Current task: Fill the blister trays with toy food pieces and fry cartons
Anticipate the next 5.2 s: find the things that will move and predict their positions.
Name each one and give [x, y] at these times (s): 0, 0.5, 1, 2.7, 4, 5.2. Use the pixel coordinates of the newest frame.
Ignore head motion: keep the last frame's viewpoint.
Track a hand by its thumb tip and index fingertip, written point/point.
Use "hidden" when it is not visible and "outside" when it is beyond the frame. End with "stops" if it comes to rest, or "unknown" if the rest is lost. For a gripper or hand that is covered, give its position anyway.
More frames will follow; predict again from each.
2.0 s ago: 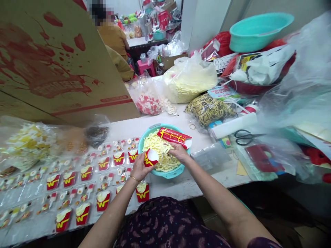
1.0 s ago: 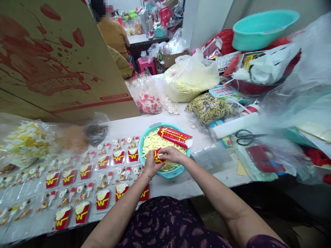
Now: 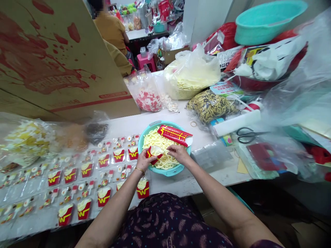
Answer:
red fry carton with yellow W: [154, 154] [154, 155] [153, 150] [156, 142] [146, 155] [152, 159]
right hand: [166, 154]/[165, 151] [158, 150]/[153, 152] [154, 148]/[153, 150] [163, 144]/[159, 142] [168, 150]/[166, 145] [159, 155]/[153, 156]

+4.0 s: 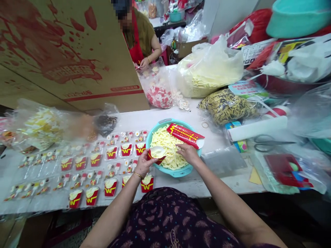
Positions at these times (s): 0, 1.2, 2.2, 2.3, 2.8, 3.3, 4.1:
red fry carton with yellow W: [157, 155] [163, 159] [124, 179] [109, 182] [52, 196] [60, 199] [59, 199]
left hand: [158, 159]/[154, 148] [165, 156]/[163, 148] [118, 185]/[112, 174] [96, 195]/[94, 186] [59, 210]/[54, 207] [58, 206]/[56, 203] [85, 189]/[82, 186]
right hand: [177, 151]/[175, 145] [168, 155]/[162, 155] [117, 176]/[124, 178] [101, 180]/[109, 181] [44, 196]/[50, 196] [56, 197]/[56, 196] [155, 177]/[157, 173]

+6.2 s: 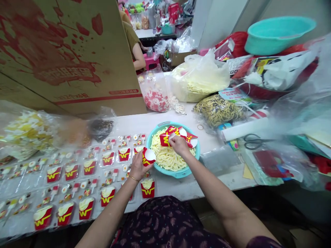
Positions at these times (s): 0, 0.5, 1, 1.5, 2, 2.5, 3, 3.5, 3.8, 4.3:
red fry carton with yellow W: [149, 157] [144, 164] [149, 162] [161, 159] [166, 158] [166, 159] [158, 159] [166, 159] stops
left hand: [153, 163]/[146, 150] [148, 170]/[140, 157] [152, 169]/[145, 155] [164, 165]/[160, 150] [168, 162]/[164, 150] [168, 165]/[164, 152] [162, 165]/[157, 152] [170, 165]/[165, 153] [169, 166]/[163, 153] [170, 164]/[166, 154]
right hand: [171, 141]/[171, 145] [163, 162]/[162, 158] [180, 157]/[178, 152] [174, 154]/[172, 152] [169, 157]/[166, 153] [177, 157]/[173, 155] [179, 153]/[177, 153] [170, 158]/[168, 156] [171, 158]/[166, 157] [172, 159]/[165, 160]

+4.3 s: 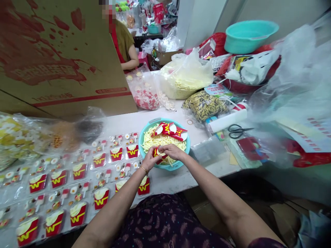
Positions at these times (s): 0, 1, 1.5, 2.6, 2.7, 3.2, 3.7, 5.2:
red fry carton with yellow W: [158, 154] [150, 154] [152, 155] [154, 164] [147, 168] [65, 216] outside [1, 241]
left hand: [163, 156]/[158, 148] [152, 156]/[147, 149] [153, 158]/[150, 149] [156, 163]/[154, 157] [149, 167]/[147, 160] [63, 223]/[55, 213] outside [68, 193]/[65, 185]
right hand: [164, 152]/[157, 154] [171, 155]/[171, 157] [170, 151]/[169, 151] [151, 160]/[153, 166] [144, 165]/[145, 168] [60, 212]/[70, 211] outside [155, 155]/[158, 153]

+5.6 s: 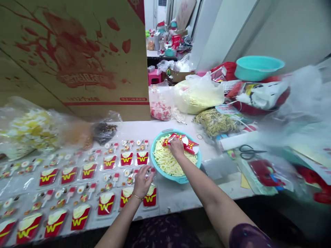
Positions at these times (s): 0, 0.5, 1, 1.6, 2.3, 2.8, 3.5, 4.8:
red fry carton with yellow W: [169, 142] [161, 173] [143, 169] [159, 163] [165, 158] [170, 159] [171, 161] [169, 162]
left hand: [152, 174]/[151, 166] [164, 181]/[158, 162] [149, 175]/[139, 160] [163, 169]/[156, 154] [169, 166]/[165, 150] [172, 165]/[168, 151] [174, 166]/[170, 154] [172, 167]/[168, 155]
right hand: [169, 143]/[170, 144] [168, 172]/[166, 175] [165, 157]/[161, 155] [182, 166]/[181, 151] [179, 156]/[175, 152] [174, 160]/[172, 151] [175, 160]/[171, 160] [171, 161]/[168, 164]

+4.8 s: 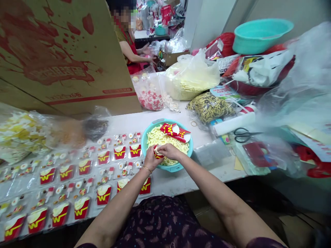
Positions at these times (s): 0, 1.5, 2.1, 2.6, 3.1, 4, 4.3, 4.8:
red fry carton with yellow W: [158, 153] [149, 149] [162, 151] [162, 147] [162, 150] [160, 154] [161, 156] [125, 178]
left hand: [162, 157]/[157, 145] [155, 156]/[148, 145] [167, 154]/[164, 144] [167, 150]/[162, 140] [164, 150]/[160, 142] [164, 152]/[161, 147] [163, 152]/[161, 148] [128, 178]/[128, 171]
right hand: [160, 152]/[157, 154] [169, 150]/[166, 150] [164, 146]/[160, 149] [165, 145]/[162, 146] [170, 143]/[166, 141] [165, 152]/[161, 154] [165, 149]/[163, 152] [122, 176]/[127, 179]

